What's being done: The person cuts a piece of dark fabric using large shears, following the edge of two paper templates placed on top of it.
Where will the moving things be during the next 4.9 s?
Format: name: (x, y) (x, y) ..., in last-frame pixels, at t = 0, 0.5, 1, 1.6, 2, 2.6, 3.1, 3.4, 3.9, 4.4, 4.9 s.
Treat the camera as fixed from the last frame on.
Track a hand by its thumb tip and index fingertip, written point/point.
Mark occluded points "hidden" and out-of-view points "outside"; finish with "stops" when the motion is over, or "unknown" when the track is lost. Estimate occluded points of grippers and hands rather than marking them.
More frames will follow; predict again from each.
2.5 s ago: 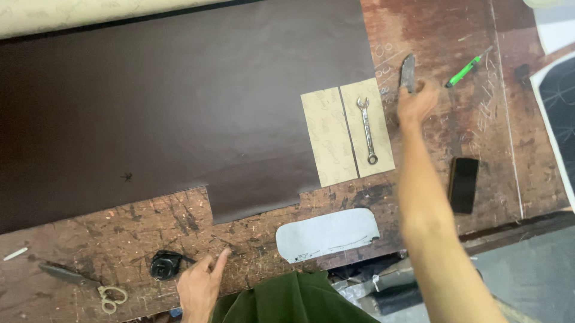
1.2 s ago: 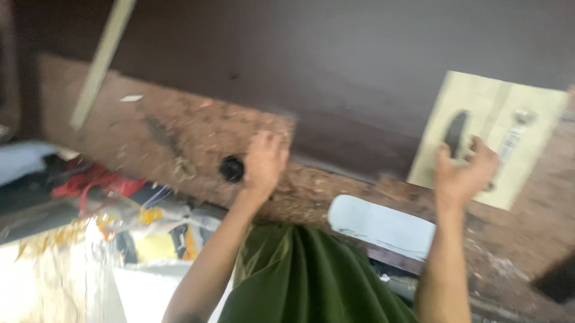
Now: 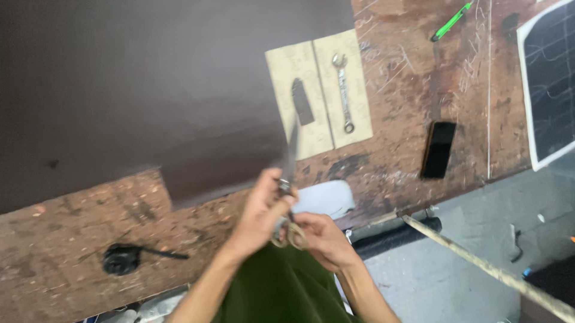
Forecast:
large metal shears: (287, 188) (414, 145) (408, 131) (411, 113) (398, 130) (394, 136) (390, 137) (390, 138) (389, 138) (385, 140) (381, 143)
left hand: (292, 198)/(293, 179) (357, 100)/(355, 77) (369, 117)/(357, 78) (366, 143)/(361, 141) (361, 149)/(363, 147) (358, 149)/(361, 147) (360, 150)/(362, 148) (360, 150)/(362, 148) (359, 150)/(361, 149) (357, 151)/(357, 151) (356, 152)/(358, 153)
right hand: (295, 238)/(283, 226) (395, 182)/(394, 174) (398, 167)/(396, 160) (433, 148)/(424, 142) (437, 137)/(422, 137) (436, 135)/(421, 133) (434, 134)/(421, 135) (436, 133)/(423, 135) (432, 133)/(421, 133) (427, 136)/(420, 136) (423, 136)/(413, 138)

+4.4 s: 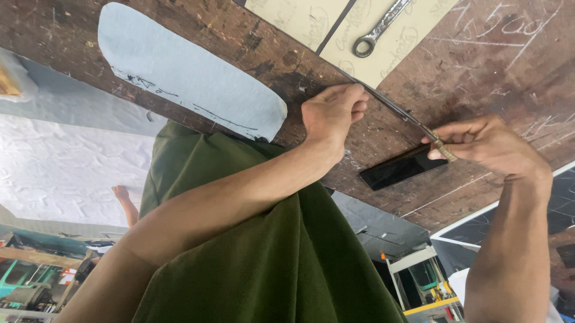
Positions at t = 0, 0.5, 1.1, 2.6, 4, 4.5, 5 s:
large metal shears: (405, 116) (396, 114) (393, 108) (375, 96) (300, 93) (295, 82) (297, 79)
left hand: (360, 90)/(361, 89) (358, 92)/(358, 93) (360, 97)/(360, 94) (356, 101)/(357, 101) outside outside outside
right hand: (437, 150)/(431, 141) (434, 146)/(423, 135) (427, 145)/(419, 131) (406, 131)/(399, 116) (278, 136)/(282, 122) (272, 123)/(275, 110) (268, 122)/(272, 110)

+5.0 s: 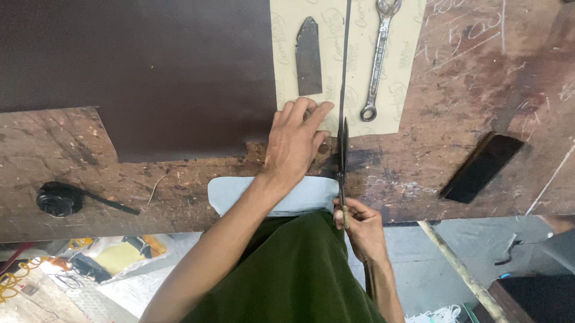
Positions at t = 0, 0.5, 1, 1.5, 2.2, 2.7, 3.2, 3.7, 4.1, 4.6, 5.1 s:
large metal shears: (342, 172) (342, 161) (344, 151) (344, 139) (347, 118) (349, 103) (350, 95) (350, 86) (353, 78) (354, 62) (356, 60)
left hand: (326, 135)/(330, 104) (326, 134)/(329, 94) stops
right hand: (336, 213)/(335, 202) (334, 205)/(334, 194) (333, 194)/(334, 182) (334, 181)/(334, 171) (336, 162)/(337, 151) (338, 149)/(340, 139) (339, 140)/(339, 133) (340, 133)/(341, 124) (341, 125)/(343, 116) (345, 111)/(345, 102) (347, 108)/(347, 99)

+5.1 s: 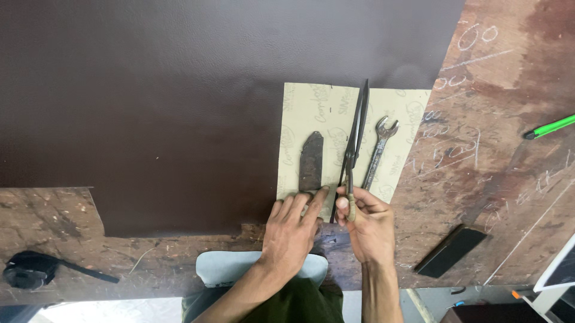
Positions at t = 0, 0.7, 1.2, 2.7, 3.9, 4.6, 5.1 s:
large metal shears: (351, 157) (368, 191) (523, 112) (531, 80) (507, 73) (497, 68) (490, 65)
left hand: (318, 223)/(323, 188) (322, 223)/(328, 187) (379, 162)/(405, 128) (382, 147)/(406, 104) (385, 151)/(409, 106) (387, 154)/(410, 110) (390, 160)/(412, 112)
right hand: (339, 202)/(340, 190) (361, 241)/(360, 224) (532, 157)/(519, 141) outside/(551, 114) (563, 121)/(542, 106) (557, 110)/(539, 96) (539, 91)/(536, 95)

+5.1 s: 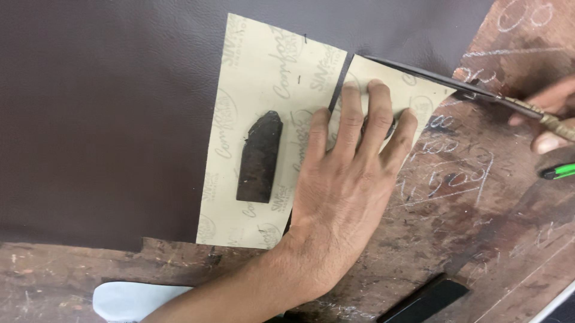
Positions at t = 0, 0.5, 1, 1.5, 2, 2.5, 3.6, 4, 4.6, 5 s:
large metal shears: (469, 89) (471, 80) (471, 82) (460, 88) (466, 88) (463, 105) (461, 113) (462, 123) (490, 167) (459, 207)
left hand: (360, 177)/(404, 110) (367, 176)/(404, 111) (375, 182)/(409, 114) (367, 181)/(409, 122) (367, 182)/(413, 121) (364, 195)/(411, 129) (378, 194)/(411, 133) (275, 154)/(272, 111) (275, 212)/(279, 144) (255, 112)/(262, 74)
right hand: (515, 125)/(508, 129) (514, 134)/(509, 141) (542, 133)/(527, 108) (531, 138)/(509, 113) (535, 142)/(513, 116) (507, 153)/(502, 127) (515, 160)/(489, 137) (495, 182)/(481, 166) (451, 214)/(458, 209) (414, 237)/(429, 238)

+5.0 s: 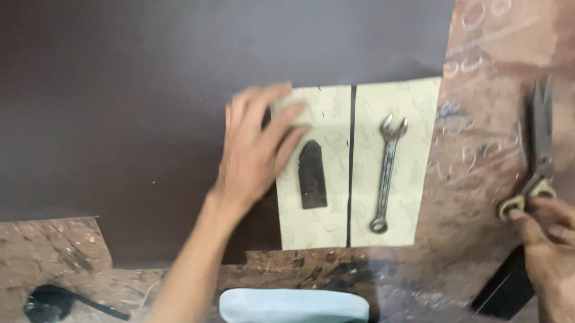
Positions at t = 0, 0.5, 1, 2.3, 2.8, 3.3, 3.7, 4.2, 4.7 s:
flat pointed metal weight: (312, 175) (312, 175) (312, 175) (312, 175) (312, 175) (312, 175) (312, 175) (354, 161) (351, 160)
silver wrench: (386, 175) (386, 175) (386, 175) (386, 175) (386, 175) (437, 149) (426, 150) stops
beige paper template: (390, 164) (390, 164) (390, 164) (388, 146) (375, 146) (425, 149) stops
beige paper template with staples: (314, 168) (314, 168) (314, 168) (314, 168) (314, 168) (314, 168) (323, 155) (322, 155) (318, 151)
left hand: (306, 134)/(302, 109) (340, 103)/(340, 58) (337, 106)/(329, 60) (411, 71)/(430, 74) (398, 70)/(406, 71) (373, 78)/(372, 73) (334, 101)/(365, 89) (331, 95)/(347, 86) (340, 86)/(340, 79)
right hand: (518, 215)/(537, 211) (344, 231)/(387, 225) (342, 223)/(385, 221) (398, 207)/(413, 198) (397, 211)/(408, 202) (378, 221)/(394, 219) (341, 221)/(353, 213) (339, 221)/(350, 215) (342, 223)/(350, 217)

